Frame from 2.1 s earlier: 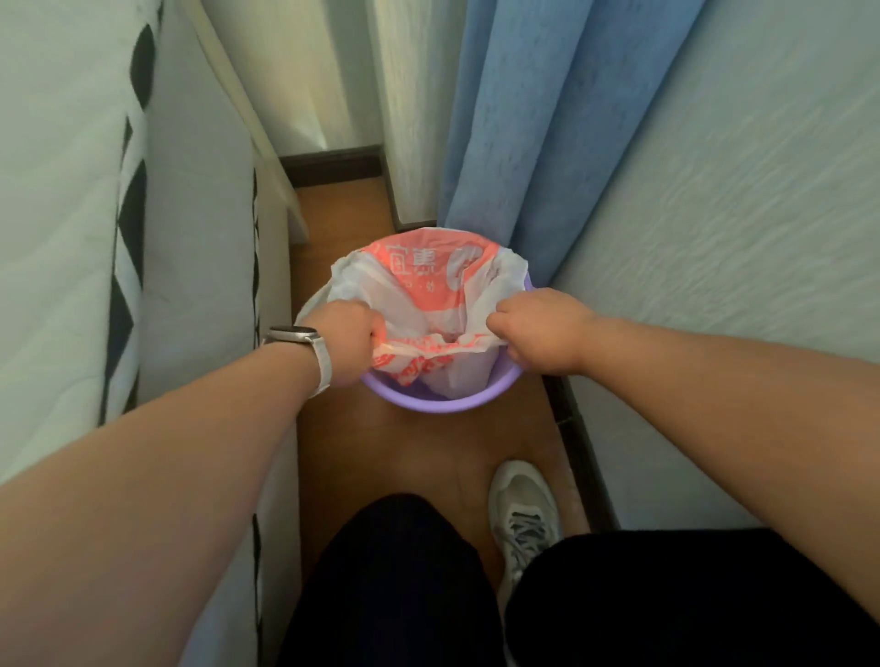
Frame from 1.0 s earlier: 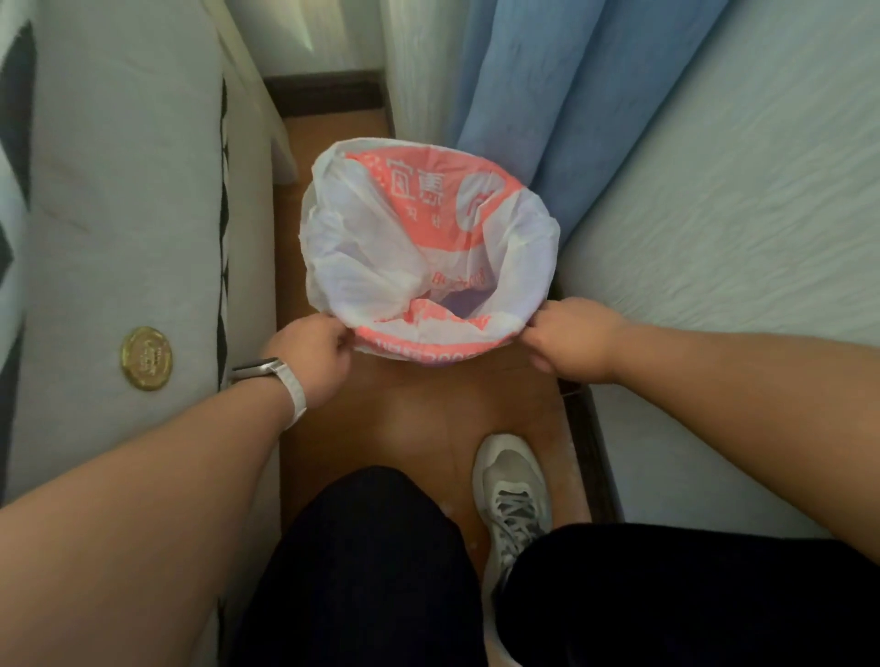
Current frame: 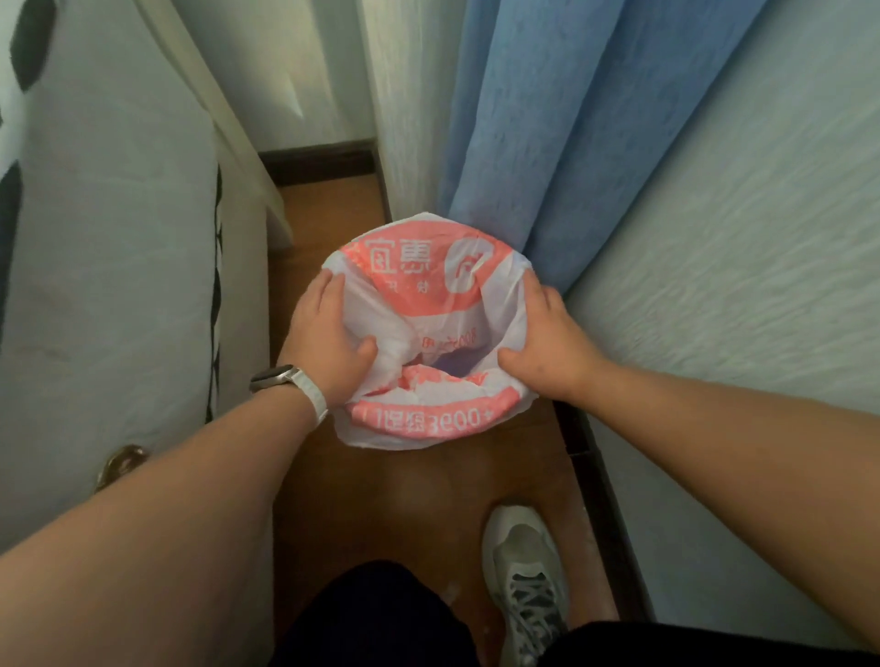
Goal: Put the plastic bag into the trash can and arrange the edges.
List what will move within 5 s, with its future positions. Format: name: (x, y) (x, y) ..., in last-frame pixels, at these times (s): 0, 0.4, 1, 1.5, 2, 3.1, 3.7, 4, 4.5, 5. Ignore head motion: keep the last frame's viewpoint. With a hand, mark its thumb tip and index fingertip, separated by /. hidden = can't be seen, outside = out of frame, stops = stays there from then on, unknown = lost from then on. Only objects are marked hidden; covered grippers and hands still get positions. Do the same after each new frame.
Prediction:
white and red plastic bag: (432, 327) (428, 330) (425, 314) (442, 266) (383, 197) (361, 101) (343, 65) (341, 4) outside outside
purple perforated trash can: (448, 360) (449, 359) (445, 363) (424, 385) (363, 381) (351, 340) (373, 348) (391, 315) (322, 305) (332, 302)
left hand: (371, 332)/(337, 269) (364, 333)/(327, 278) (500, 420)/(490, 396) (423, 305)/(432, 285) (327, 189)/(336, 193) (330, 101)/(314, 95) outside/(222, 53) outside/(194, 15) outside outside
right hand: (501, 348)/(524, 265) (505, 339)/(525, 268) (502, 389)/(503, 340) (474, 321)/(486, 308) (396, 191)/(417, 198) (378, 82)/(429, 80) outside outside outside outside

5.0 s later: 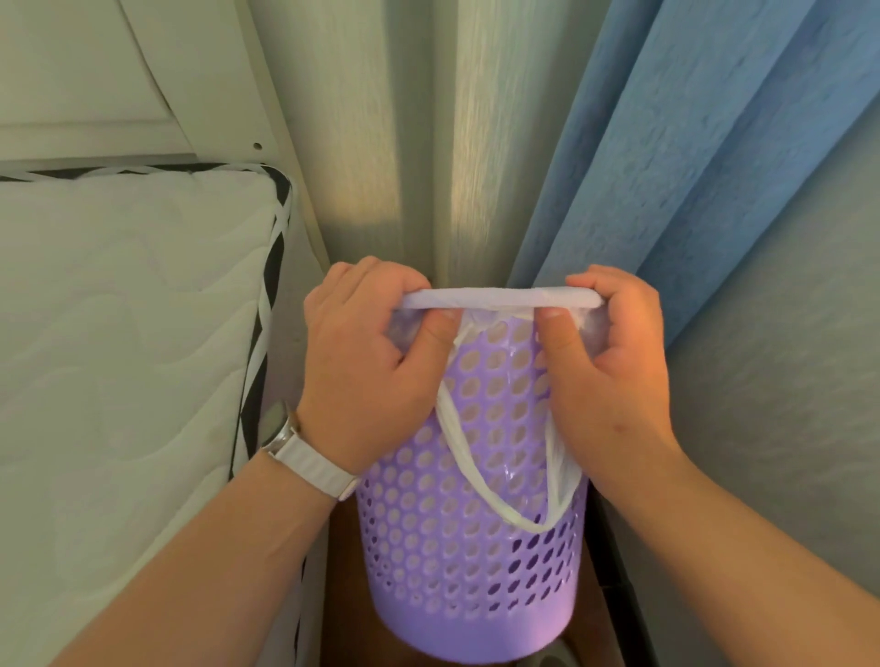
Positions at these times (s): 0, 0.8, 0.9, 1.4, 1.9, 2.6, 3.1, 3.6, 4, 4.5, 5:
white and red plastic bag: (492, 305) (499, 309) (497, 304) (511, 325) (476, 345) (496, 333) (487, 323) (504, 316) (481, 321) (492, 310) (484, 324)
purple perforated trash can: (476, 474) (469, 473) (475, 477) (480, 504) (449, 494) (492, 497) (482, 482) (485, 479) (455, 471) (471, 469) (472, 486)
left hand: (442, 291)/(425, 302) (447, 302)/(432, 317) (435, 292)/(423, 311) (502, 322)/(488, 303) (449, 319)/(443, 322) (490, 327)/(449, 327) (441, 303)/(400, 319) (487, 320)/(481, 306) (439, 312)/(427, 319) (435, 306)/(427, 307) (455, 316)/(436, 328)
right hand: (552, 308)/(565, 280) (529, 316)/(550, 281) (543, 308)/(564, 273) (519, 330)/(545, 299) (503, 337)/(517, 313) (527, 326)/(557, 308) (552, 309)/(565, 286) (520, 318)/(542, 303) (564, 290)/(551, 274) (544, 309)/(551, 305) (509, 329)/(521, 301)

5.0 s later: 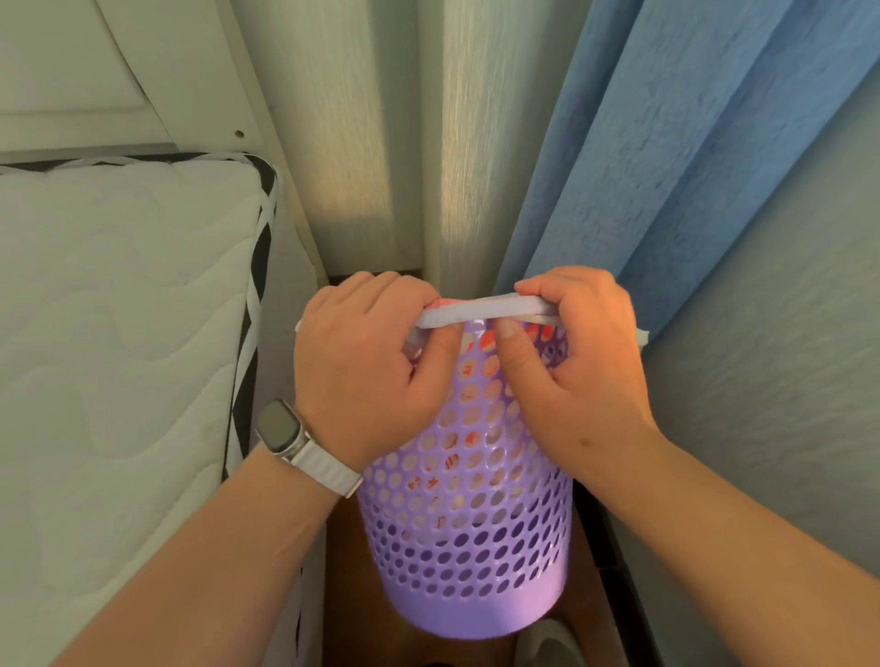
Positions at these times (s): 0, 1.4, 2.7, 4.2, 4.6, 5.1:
white and red plastic bag: (478, 311) (469, 319) (502, 346) (524, 347) (515, 341) (515, 346)
purple perforated trash can: (470, 474) (471, 479) (493, 508) (507, 505) (476, 495) (504, 519)
left hand: (449, 303)/(429, 317) (425, 315)/(423, 321) (512, 349)/(450, 339) (476, 340)/(464, 349) (498, 343)/(468, 346) (475, 318)/(444, 350)
right hand: (504, 315)/(516, 287) (507, 327)/(513, 292) (548, 343)/(562, 354) (550, 345)/(559, 341) (517, 345)/(535, 336) (551, 328)/(566, 327)

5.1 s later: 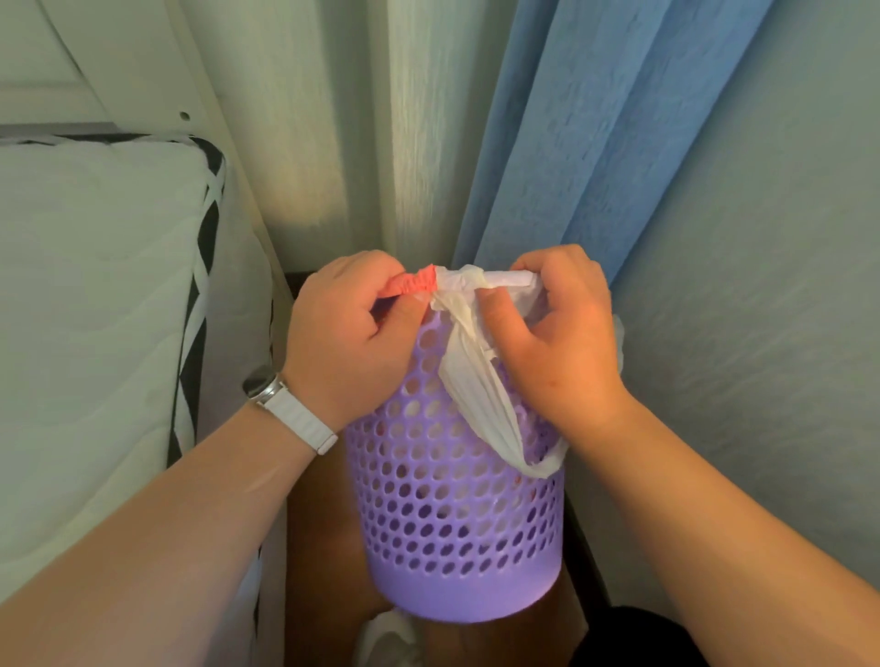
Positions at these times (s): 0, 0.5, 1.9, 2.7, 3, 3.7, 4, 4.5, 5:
white and red plastic bag: (459, 300) (443, 296) (447, 292) (458, 274) (440, 280) (459, 278) (458, 275) (457, 305) (462, 279)
purple perforated trash can: (454, 461) (423, 447) (429, 440) (432, 440) (426, 437) (456, 429) (438, 440) (421, 443) (480, 446)
left hand: (420, 271)/(394, 307) (433, 284)/(415, 281) (413, 267)/(394, 273) (437, 271)/(428, 262) (409, 260)/(396, 280) (426, 276)/(419, 278) (441, 279)/(435, 262) (409, 280)/(404, 295) (417, 272)/(415, 284)
right hand: (491, 280)/(506, 282) (457, 282)/(483, 284) (476, 272)/(500, 261) (474, 266)/(500, 261) (463, 276)/(488, 261) (497, 268)/(522, 262) (462, 274)/(492, 263) (481, 287)/(517, 247) (495, 262)/(521, 255)

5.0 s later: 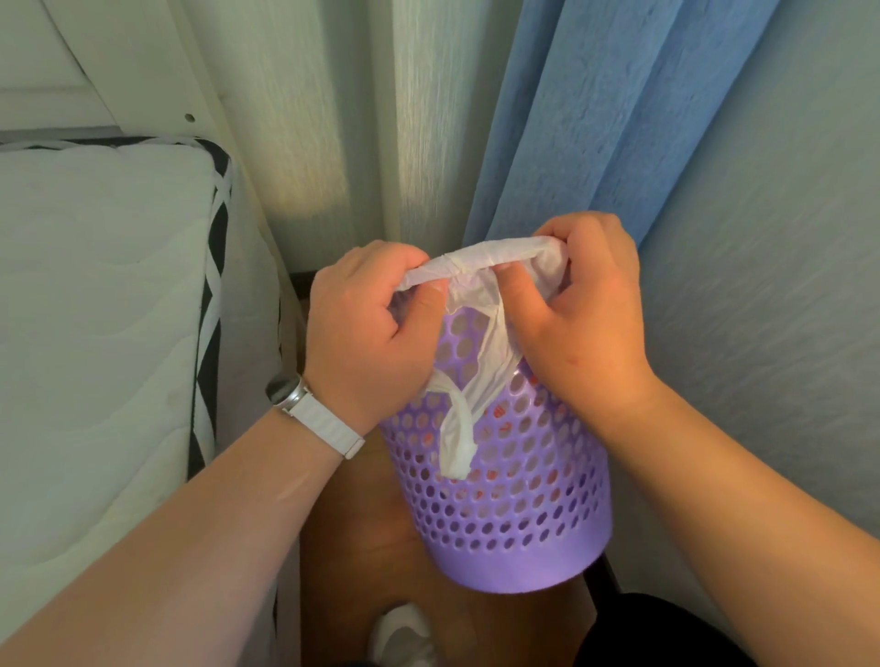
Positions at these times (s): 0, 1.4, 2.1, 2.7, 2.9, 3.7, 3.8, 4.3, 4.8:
white and red plastic bag: (476, 275) (460, 269) (468, 287) (464, 271) (457, 274) (473, 279) (467, 285) (473, 282) (472, 296)
purple perforated trash can: (498, 440) (446, 426) (461, 438) (447, 424) (436, 431) (438, 436) (434, 436) (463, 448) (439, 445)
left hand: (432, 269)/(429, 281) (445, 264)/(433, 247) (431, 269)/(409, 277) (450, 273)/(441, 249) (436, 262)/(417, 261) (443, 278)/(448, 268) (433, 279)/(437, 277) (435, 278)/(432, 284) (454, 294)/(443, 288)
right hand: (508, 258)/(533, 251) (478, 261)/(507, 262) (505, 276)/(525, 257) (468, 264)/(501, 261) (469, 278)/(493, 259) (462, 277)/(493, 275) (457, 287)/(490, 276) (495, 281)/(509, 283) (473, 299)/(493, 293)

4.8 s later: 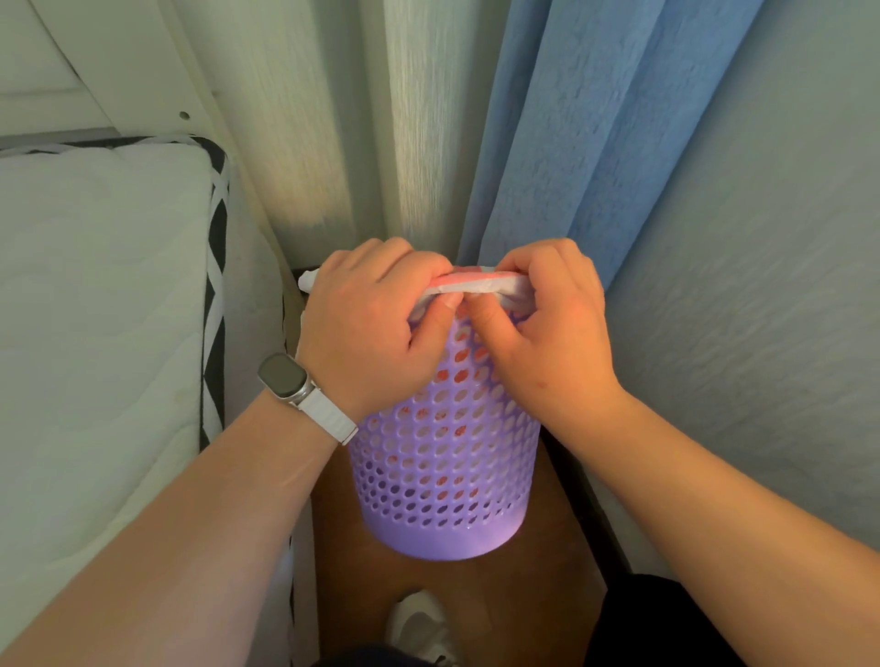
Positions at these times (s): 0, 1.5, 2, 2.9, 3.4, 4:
white and red plastic bag: (473, 283) (483, 272) (486, 279) (491, 284) (495, 297) (489, 308)
purple perforated trash can: (445, 433) (468, 435) (461, 431) (466, 437) (461, 453) (478, 432)
left hand: (455, 281)/(444, 275) (432, 263)/(429, 284) (448, 277)/(457, 272) (472, 286)/(469, 279) (452, 280)/(434, 292) (463, 296)/(457, 302)
right hand: (474, 286)/(495, 279) (526, 275)/(535, 259) (487, 279)/(504, 272) (497, 284)/(527, 287) (530, 302)/(545, 268) (507, 301)/(522, 299)

